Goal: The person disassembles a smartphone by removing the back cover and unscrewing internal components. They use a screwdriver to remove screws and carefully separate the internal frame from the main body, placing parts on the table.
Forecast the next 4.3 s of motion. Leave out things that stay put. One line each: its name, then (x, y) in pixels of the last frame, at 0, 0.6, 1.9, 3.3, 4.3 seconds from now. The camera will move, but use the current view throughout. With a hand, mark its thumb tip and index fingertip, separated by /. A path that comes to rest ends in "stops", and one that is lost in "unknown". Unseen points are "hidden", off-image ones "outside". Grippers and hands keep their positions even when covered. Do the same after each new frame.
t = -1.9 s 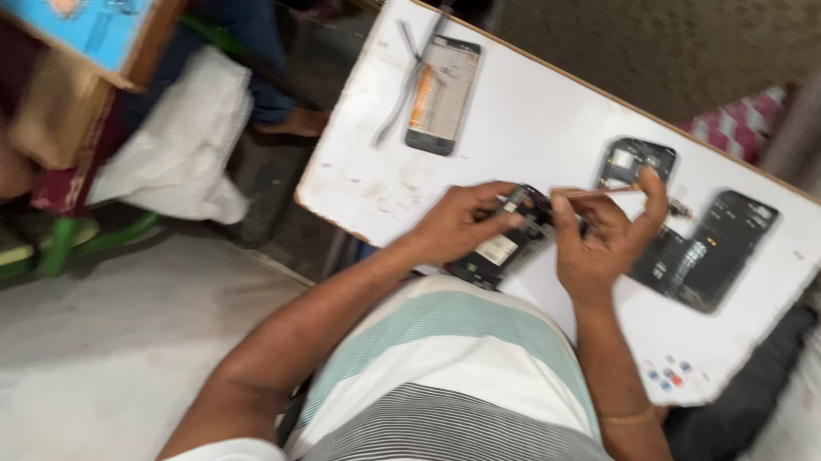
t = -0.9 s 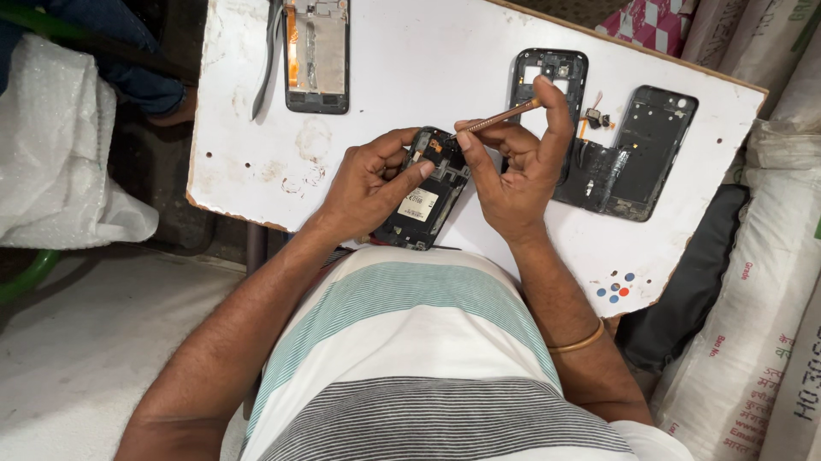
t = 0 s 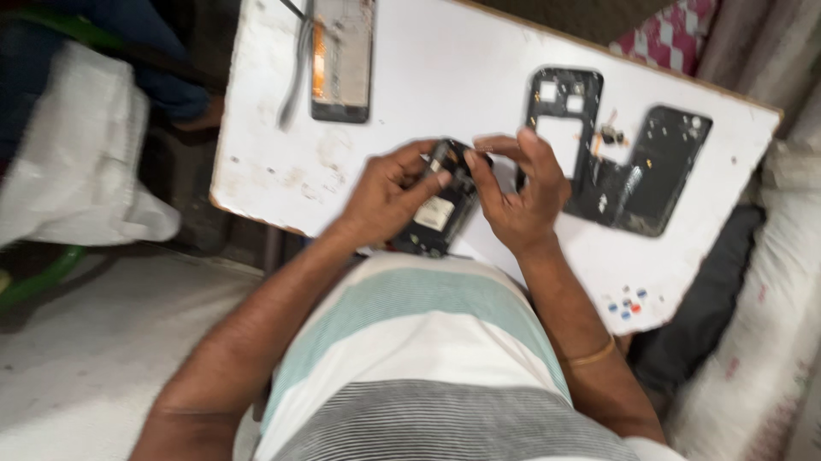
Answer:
black phone body with white label: (439, 202) (442, 243) (442, 253) (438, 252) (437, 248)
copper precision screwdriver: (498, 145) (489, 194) (496, 203) (487, 201) (492, 197)
left hand: (444, 181)/(449, 155) (449, 218)/(459, 195) (449, 232)/(458, 207) (447, 230)/(455, 206) (446, 227)/(454, 200)
right hand: (474, 157)/(524, 133) (474, 205)/(509, 177) (476, 208)/(518, 182) (471, 212)/(501, 183) (469, 204)/(514, 180)

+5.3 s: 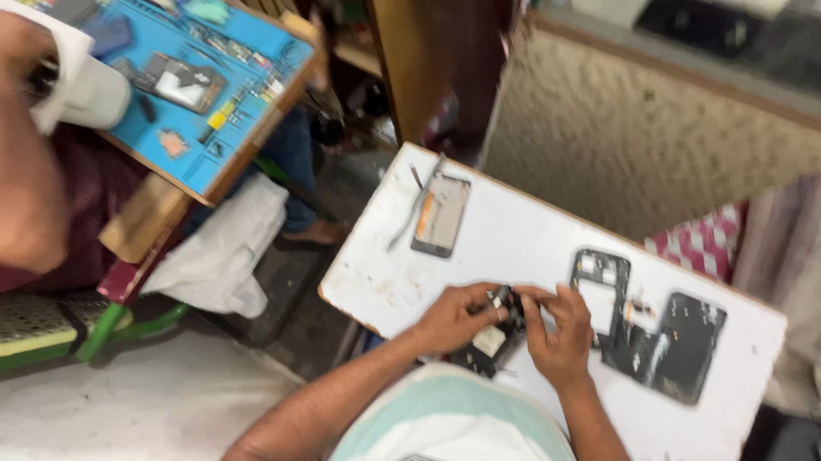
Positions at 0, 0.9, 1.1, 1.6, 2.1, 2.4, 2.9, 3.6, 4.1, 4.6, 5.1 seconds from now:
black phone body with white label: (493, 333) (493, 310) (492, 310) (493, 308) (509, 291) (513, 290) (512, 302) (497, 298) (438, 258) (478, 286) (511, 286)
copper precision screwdriver: (540, 296) (549, 271) (550, 270) (552, 270) (569, 282) (568, 286) (570, 280) (581, 271) (487, 310) (554, 355) (593, 319)
red-handled screwdriver: hidden hidden hidden hidden hidden hidden hidden hidden (455, 337) (525, 382) (523, 382)
left hand: (502, 315)/(510, 295) (503, 294)/(508, 274) (501, 293)/(507, 272) (505, 292)/(508, 273) (511, 288)/(511, 266) (517, 298)/(520, 272) (513, 291)/(512, 263) (497, 264)/(513, 258) (441, 235)/(438, 207) (487, 270)/(494, 240) (522, 295)/(526, 263)
right hand: (525, 301)/(561, 282) (531, 279)/(574, 255) (529, 278)/(575, 254) (536, 278)/(578, 255) (548, 288)/(537, 274) (525, 287)/(537, 278) (530, 285)/(540, 280) (552, 283)/(554, 273) (474, 331)/(474, 314) (534, 373)/(537, 359) (584, 320)/(577, 303)

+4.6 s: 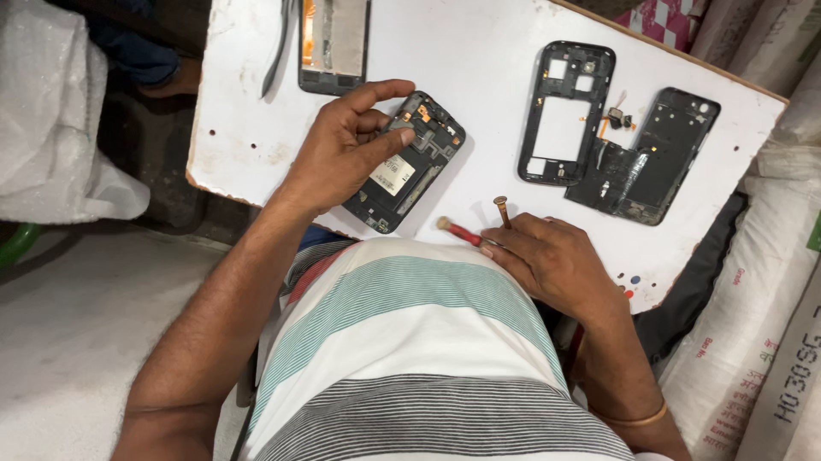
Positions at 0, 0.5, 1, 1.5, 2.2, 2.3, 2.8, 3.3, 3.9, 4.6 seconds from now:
black phone body with white label: (403, 163) (448, 153) (452, 147) (452, 147) (451, 147) (450, 147) (451, 149) (455, 157) (461, 205) (463, 217)
copper precision screwdriver: (508, 228) (558, 185) (545, 114) (531, 118) (527, 117) (525, 118) (525, 118) (521, 125) (517, 174) (514, 175)
left hand: (411, 137)/(415, 87) (463, 162)/(465, 116) (472, 197)/(468, 129) (472, 198)/(468, 131) (472, 199)/(468, 132) (471, 198)/(466, 132) (472, 200)/(466, 132) (468, 205)/(466, 140) (473, 244)/(471, 181) (477, 255)/(473, 192)
right hand: (486, 254)/(488, 235) (546, 186)/(538, 168) (542, 118)/(584, 73) (525, 125)/(560, 83) (506, 125)/(540, 91) (505, 124)/(539, 90) (505, 125)/(537, 86) (505, 136)/(531, 98) (505, 183)/(529, 145) (505, 178)/(524, 145)

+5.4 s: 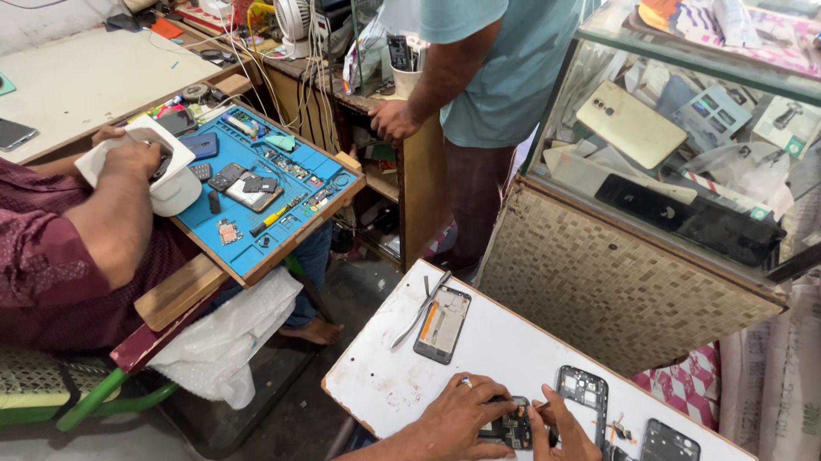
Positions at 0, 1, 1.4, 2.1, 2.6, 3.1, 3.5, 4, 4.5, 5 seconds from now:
black phone body with white label: (502, 423) (507, 418) (504, 419) (510, 420) (505, 419) (505, 415) (507, 414) (509, 415) (513, 417) (519, 413)
left hand: (508, 457)/(509, 407) (500, 421)/(511, 408) (498, 420)/(509, 409) (513, 456)/(515, 406) (510, 454)/(512, 404) (511, 451)/(513, 401) (513, 450)/(514, 400) (516, 449)/(515, 400) (518, 449)/(520, 401) (502, 417)/(518, 404)
right hand: (533, 410)/(549, 384) (524, 407)/(539, 387) (531, 407)/(544, 382) (545, 413)/(556, 386) (539, 408)/(559, 382) (532, 408)/(544, 382) (537, 408)/(548, 381) (540, 405)/(555, 377) (538, 407)/(560, 379) (534, 392)/(552, 370)

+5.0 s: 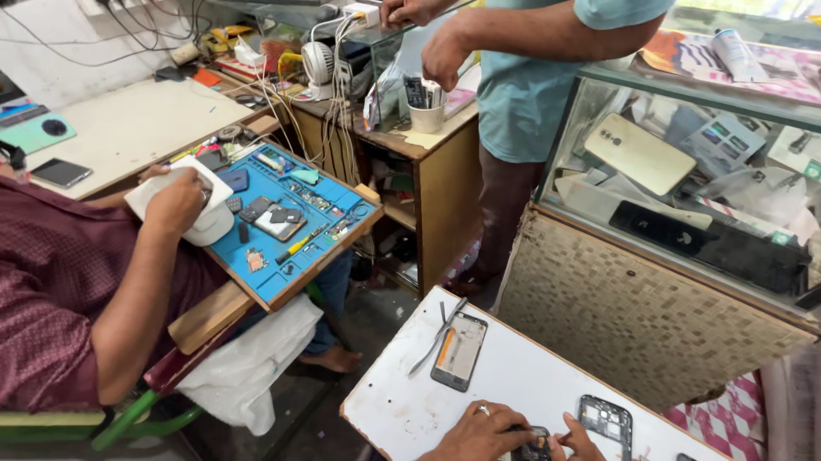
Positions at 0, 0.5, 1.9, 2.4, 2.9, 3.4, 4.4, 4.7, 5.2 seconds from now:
black phone body with white label: (526, 447) (519, 451) (517, 452) (516, 444) (510, 411) (516, 404) (515, 414) stops
copper precision screwdriver: (563, 437) (553, 435) (552, 432) (552, 427) (552, 397) (561, 390) (580, 388) (584, 389) (589, 390)
left hand: (508, 451)/(525, 437) (511, 454)/(524, 436) outside/(521, 433) outside/(522, 430) (514, 444)/(520, 400) (519, 440)/(522, 395) (530, 402)/(531, 397) (531, 403)/(527, 393) (532, 398)/(526, 383)
right hand: (545, 424)/(562, 401) (545, 439)/(562, 413) (545, 437)/(563, 410) (542, 439)/(559, 407) (542, 406)/(567, 377) (548, 398)/(572, 369) (565, 395)/(601, 371) (567, 395)/(606, 371) (572, 395)/(614, 374)

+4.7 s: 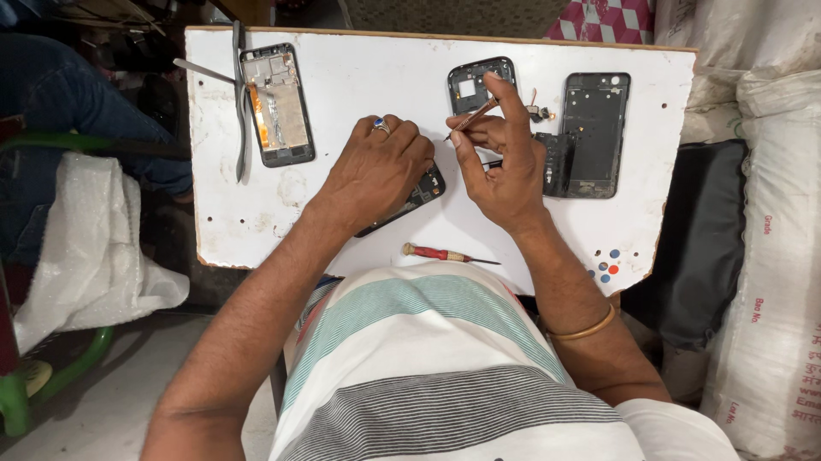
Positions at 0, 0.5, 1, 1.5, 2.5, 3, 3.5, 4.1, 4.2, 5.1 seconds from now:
black phone body with white label: (402, 195) (399, 193) (390, 187) (390, 187) (379, 185) (375, 182) (373, 180) (374, 178) stops
copper precision screwdriver: (473, 117) (480, 114) (524, 89) (514, 95) (459, 121) (452, 124) (457, 120) (455, 123) (455, 125) (442, 132)
left hand: (425, 163)/(418, 153) (424, 157)/(412, 142) (332, 165)/(327, 164) (443, 137)/(443, 129) (385, 231)/(350, 163) (384, 229)/(350, 152) (385, 226)/(351, 159) (392, 225)/(349, 160) (392, 226)/(351, 162) (393, 228)/(357, 161)
right hand: (457, 134)/(492, 76) (464, 131)/(503, 74) (500, 103)/(567, 50) (508, 99)/(562, 47) (454, 125)/(483, 83) (448, 131)/(469, 85) (452, 126)/(478, 85) (448, 129)/(473, 94) (448, 129)/(472, 95) (436, 135)/(453, 103)

